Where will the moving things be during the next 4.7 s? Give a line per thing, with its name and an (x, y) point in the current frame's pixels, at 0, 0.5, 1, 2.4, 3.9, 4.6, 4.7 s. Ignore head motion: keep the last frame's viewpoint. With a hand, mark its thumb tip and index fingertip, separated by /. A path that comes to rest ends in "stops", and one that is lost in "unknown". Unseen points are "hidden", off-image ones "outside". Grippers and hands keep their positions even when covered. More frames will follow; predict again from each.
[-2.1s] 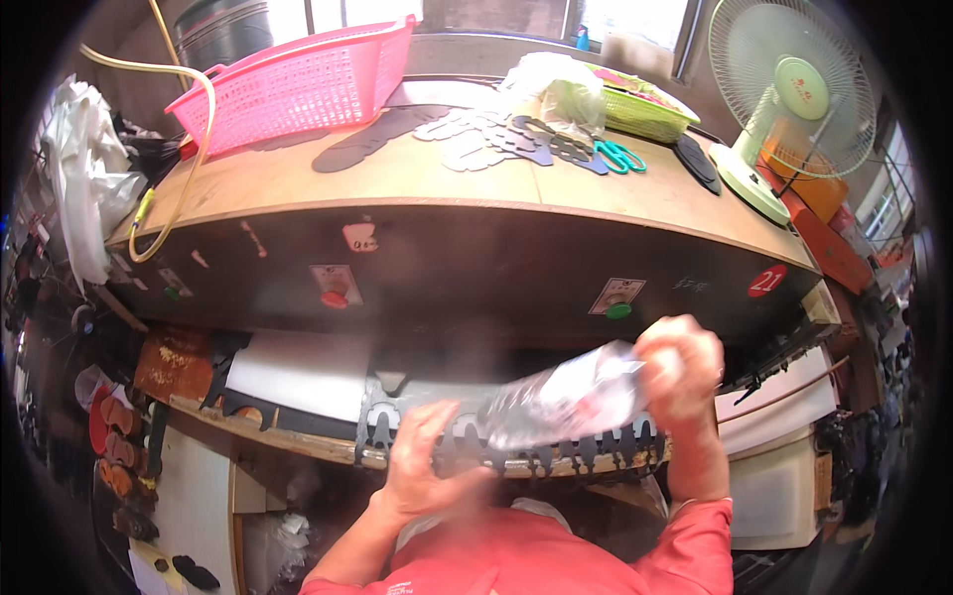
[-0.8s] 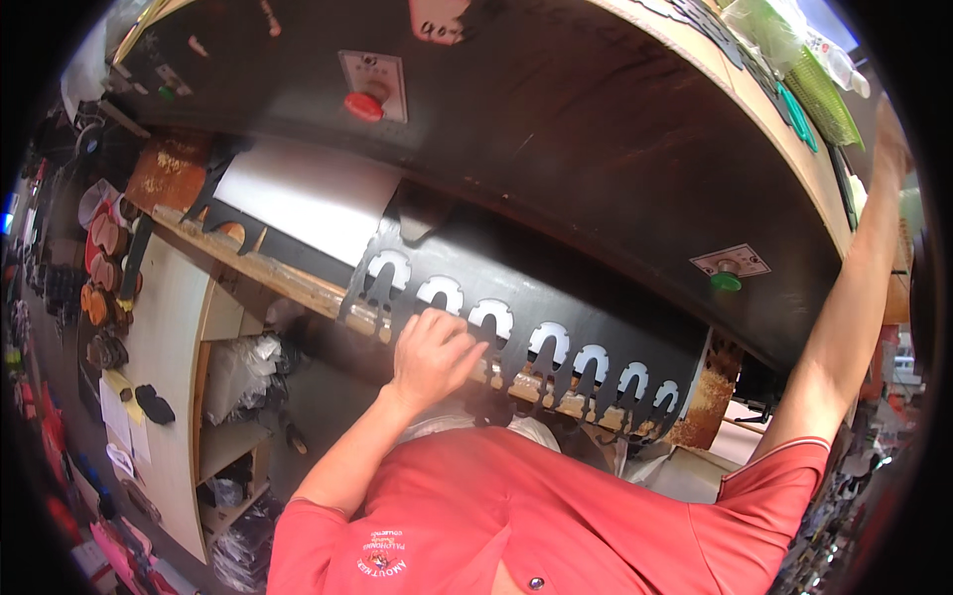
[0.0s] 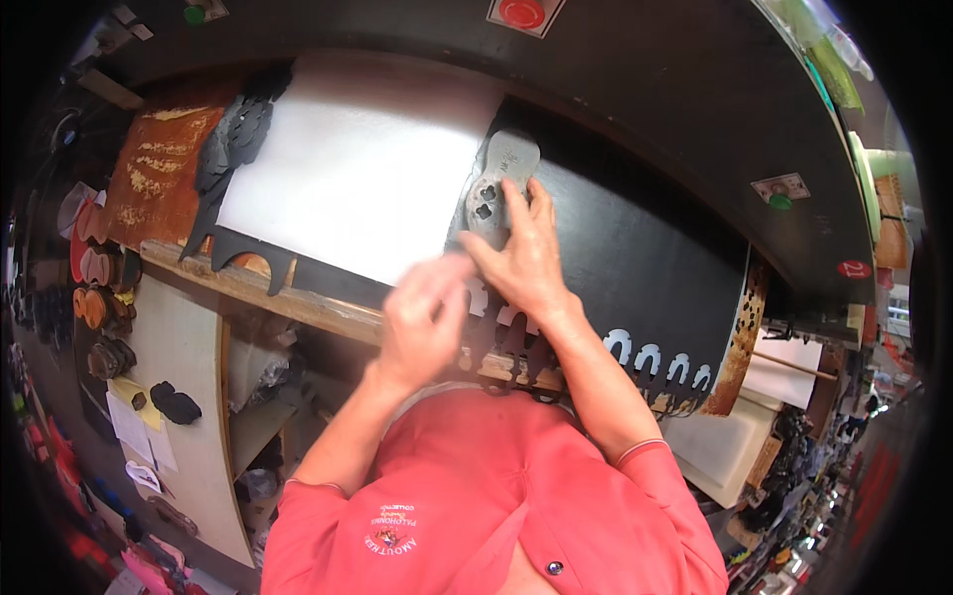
sole-shaped metal cutting die: (500, 186) (534, 190) (551, 192) (570, 204) hidden hidden hidden
black sheet with cutouts: (603, 268) (603, 268) (603, 268) (603, 268) (626, 285) (606, 282) (604, 287)
sliding press table with white cutting board: (454, 216) (454, 216) (454, 216) (454, 216) (532, 244) (522, 249) (518, 254)
black cut sole piece: hidden hidden (499, 237) (207, 171) stops
left hand: (453, 286)/(463, 269) (483, 251)/(475, 221) (517, 206)/(518, 210) (293, 147)/(282, 130) (504, 262)/(485, 274) (515, 274)/(496, 281) (514, 284)/(495, 292)
right hand: (469, 238)/(507, 179) (534, 230)/(545, 187) (560, 219)/(551, 187) (540, 260)/(564, 215) (693, 286)/(691, 292) (640, 296)/(643, 304) (647, 303)/(647, 309)

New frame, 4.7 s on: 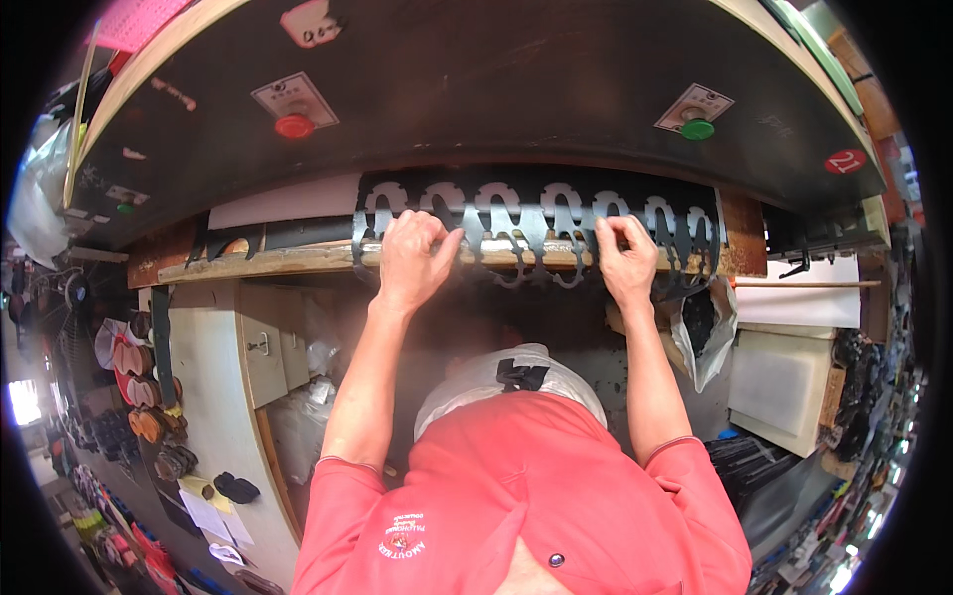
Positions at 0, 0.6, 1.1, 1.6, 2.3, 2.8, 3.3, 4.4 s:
sole-shaped metal cutting die: hidden (453, 220) (498, 264) (518, 253) (506, 263) (514, 264) (525, 269) hidden
black sheet with cutouts: (533, 205) (516, 271) (530, 277) (530, 277) (530, 277) (530, 277) (530, 277) (597, 324)
sliding press table with white cutting board: (454, 208) (417, 270) (424, 291) (424, 291) (424, 291) (424, 291) (424, 291) (497, 308)
black cut sole piece: hidden hidden hidden (479, 271) (262, 239) (217, 254) (212, 246) (212, 246)
left hand: (458, 236)/(441, 246) (469, 360)/(449, 366) (504, 331)/(483, 331) (447, 279)/(453, 290) (251, 265)/(262, 284) (214, 275)/(200, 275) (331, 301)/(328, 291) (481, 322)/(471, 329)
right hand: (602, 222)/(606, 228) (445, 272)/(463, 218) (515, 294)/(512, 256) (538, 285)/(524, 247) (523, 301)/(519, 253) (528, 309)/(529, 262) (512, 318)/(531, 279) (644, 295)/(645, 304)

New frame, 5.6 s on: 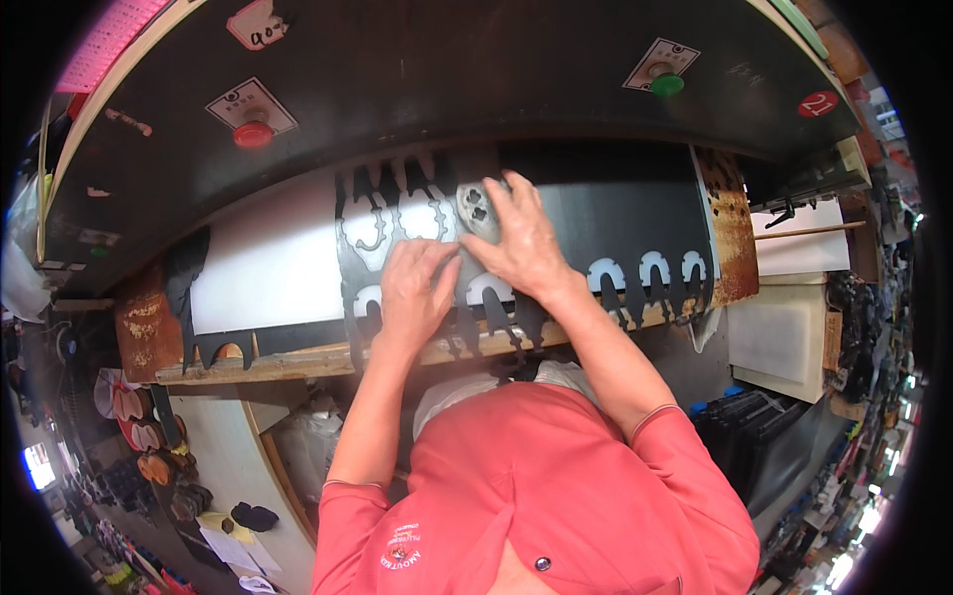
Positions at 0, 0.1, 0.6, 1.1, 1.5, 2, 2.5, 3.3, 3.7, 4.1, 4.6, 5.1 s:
sole-shaped metal cutting die: (476, 198) (476, 200) (531, 202) (544, 199) (550, 200) (556, 202) (547, 200) (530, 198) (530, 198) (530, 198) (530, 198) (525, 220)
black sheet with cutouts: (554, 231) (545, 224) (533, 216) (533, 216) (533, 216) (533, 216) (533, 216) (545, 260) (559, 272) (554, 268) (502, 257) (471, 268)
sliding press table with white cutting board: (439, 245) (433, 245) (423, 246) (423, 246) (423, 246) (423, 246) (423, 246) (453, 259) (461, 260) (459, 260) (429, 259) (400, 284)
black cut sole piece: hidden hidden hidden (478, 195) (255, 195) (192, 243) (193, 256) stops
left hand: (456, 269)/(454, 255) (456, 269)/(451, 254) (546, 239)/(525, 226) (454, 213)/(455, 215) (240, 223)/(248, 230) (188, 257)/(182, 270) (324, 245)/(326, 242) (461, 302)/(448, 312) (470, 281)/(452, 291) (470, 285)/(455, 294) (442, 314)/(429, 324) (423, 356)/(411, 361)
right hand: (477, 235)/(497, 183) (465, 238)/(483, 183) (545, 205)/(537, 178) (555, 205)/(546, 174) (558, 209)/(549, 178) (567, 217)/(564, 179) (539, 235)/(557, 191) (673, 154)/(672, 160) (621, 268)/(626, 269) (613, 279)/(615, 273) (556, 259)/(571, 236) (498, 255)/(512, 217)

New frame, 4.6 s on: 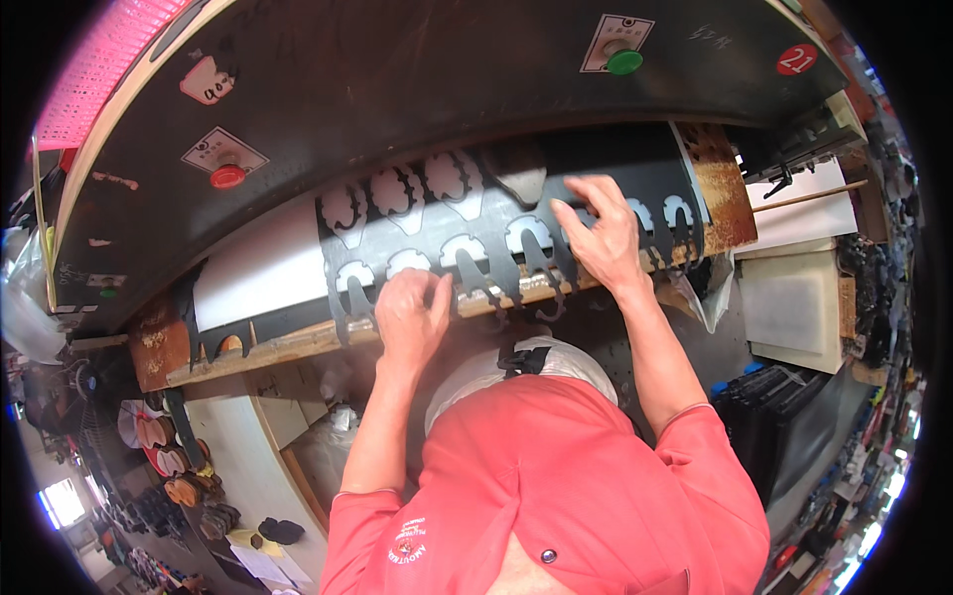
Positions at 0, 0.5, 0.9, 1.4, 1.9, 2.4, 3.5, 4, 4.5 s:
sole-shaped metal cutting die: (517, 168) (523, 187) (537, 197) (533, 197) (558, 197) (553, 190) (536, 186) hidden hidden
black sheet with cutouts: (503, 216) (474, 234) (472, 213) (472, 213) (472, 213) (472, 213) (480, 249) (477, 264) (479, 262)
sliding press table with white cutting board: (432, 235) (405, 264) (393, 252) (393, 252) (393, 252) (393, 252) (419, 266) stops
black cut sole piece: hidden hidden hidden (474, 216) (241, 239) (192, 283) stops
left hand: (448, 280)/(436, 291) (434, 328)/(423, 336) (516, 238)/(498, 227) (449, 219)/(450, 222) (228, 260)/(234, 264) (236, 266)/(229, 266) (458, 318)/(445, 327) (448, 279)/(436, 295) (456, 281)/(439, 296)
right hand: (558, 209)/(571, 187) (499, 216)/(509, 178) (527, 197)/(526, 174) (536, 198)/(527, 176) (555, 202)/(545, 179) (540, 209)/(548, 175) (551, 185)/(563, 163) (578, 201)/(582, 205) (555, 265)/(553, 260)

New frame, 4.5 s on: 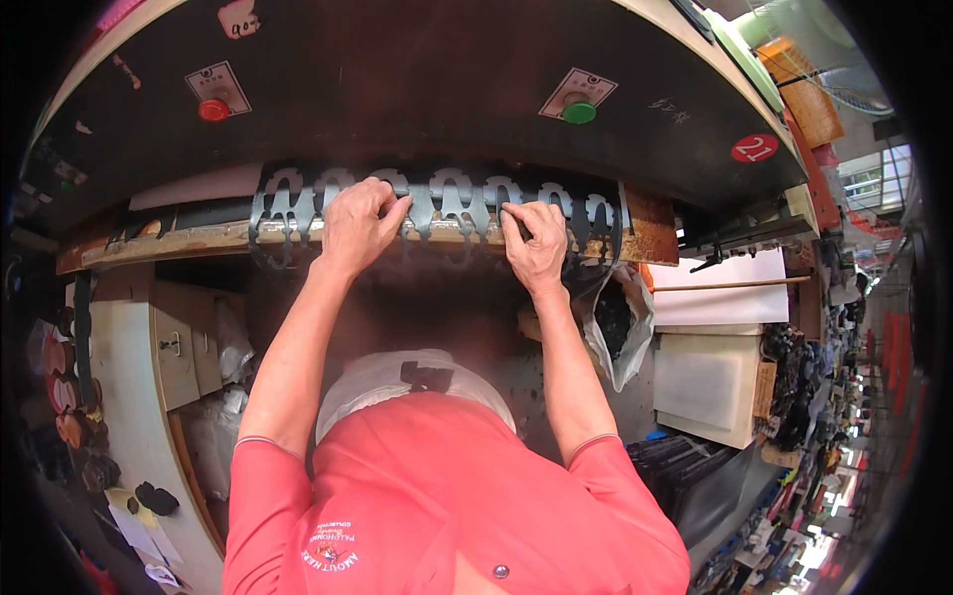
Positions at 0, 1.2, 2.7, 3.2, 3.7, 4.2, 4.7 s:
sole-shaped metal cutting die: hidden (542, 132) (550, 139) (554, 132) (569, 139) (554, 131) (576, 140)
black sheet with cutouts: (432, 196) (447, 164) (447, 164) (447, 164) (447, 164) (447, 164) (438, 180)
black cut sole piece: hidden hidden (164, 120) (145, 163) stops
left hand: (406, 202)/(384, 212) (492, 179)/(465, 183) (161, 131)/(146, 144) (218, 143)/(212, 137) (215, 145)/(211, 141) (306, 194)/(303, 196) (393, 221)/(379, 229)
right hand: (506, 217)/(506, 211) (542, 138)/(545, 127) (551, 156)/(560, 140) (541, 157)/(561, 134) (551, 163)/(574, 142) (539, 159)/(568, 134) (597, 123)/(600, 127)

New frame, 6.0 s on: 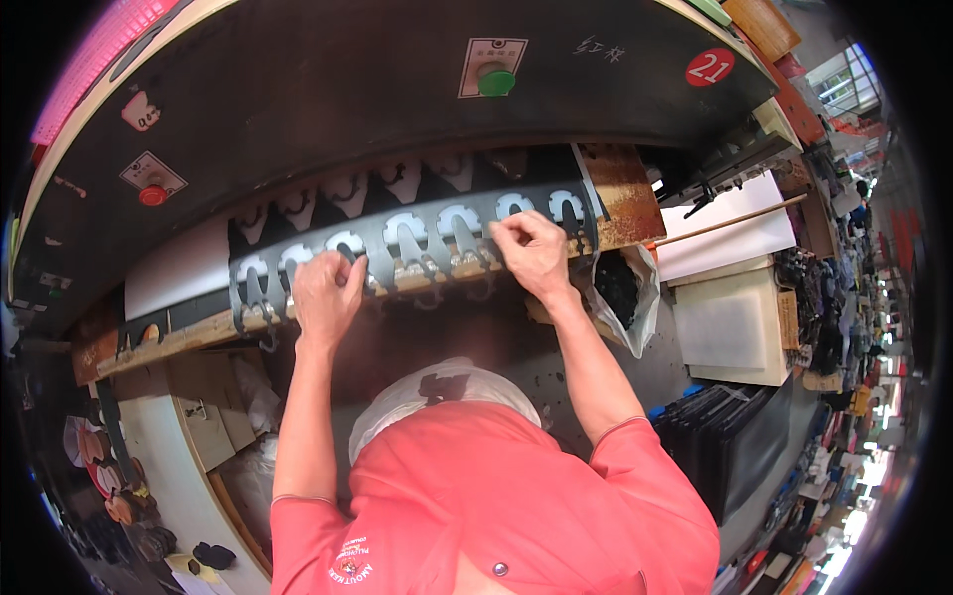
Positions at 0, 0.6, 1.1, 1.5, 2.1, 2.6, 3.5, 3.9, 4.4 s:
sole-shaped metal cutting die: (509, 161) (513, 198) (558, 193) (558, 198) (572, 207) (565, 202) (559, 197) (566, 213) hidden
black sheet with cutouts: (410, 220) (405, 289) (407, 267) (407, 267) (407, 267) (407, 267) (407, 267) (411, 285) (440, 283)
sliding press table with white cutting board: (350, 242) (338, 312) (333, 299) (333, 299) (333, 299) (333, 299) (333, 299) (339, 302) (353, 283)
black cut sole piece: hidden hidden (548, 194) (500, 194) (174, 237) (130, 296) (130, 296) hidden hidden
left hand: (362, 262)/(342, 279) (373, 365)/(358, 379) (556, 233)/(539, 207) (478, 210)/(478, 220) (169, 259)/(172, 270) (158, 282)/(152, 279) (336, 358)/(335, 361) (358, 351)/(353, 361) (370, 315)/(358, 330)
right hand: (496, 227)/(503, 230) (508, 237)/(519, 196) (563, 205)/(557, 185) (571, 211)/(562, 187) (590, 217)/(579, 195) (573, 214)/(574, 189) (547, 232)/(567, 201) (581, 186)/(581, 190) (554, 244)/(558, 253)

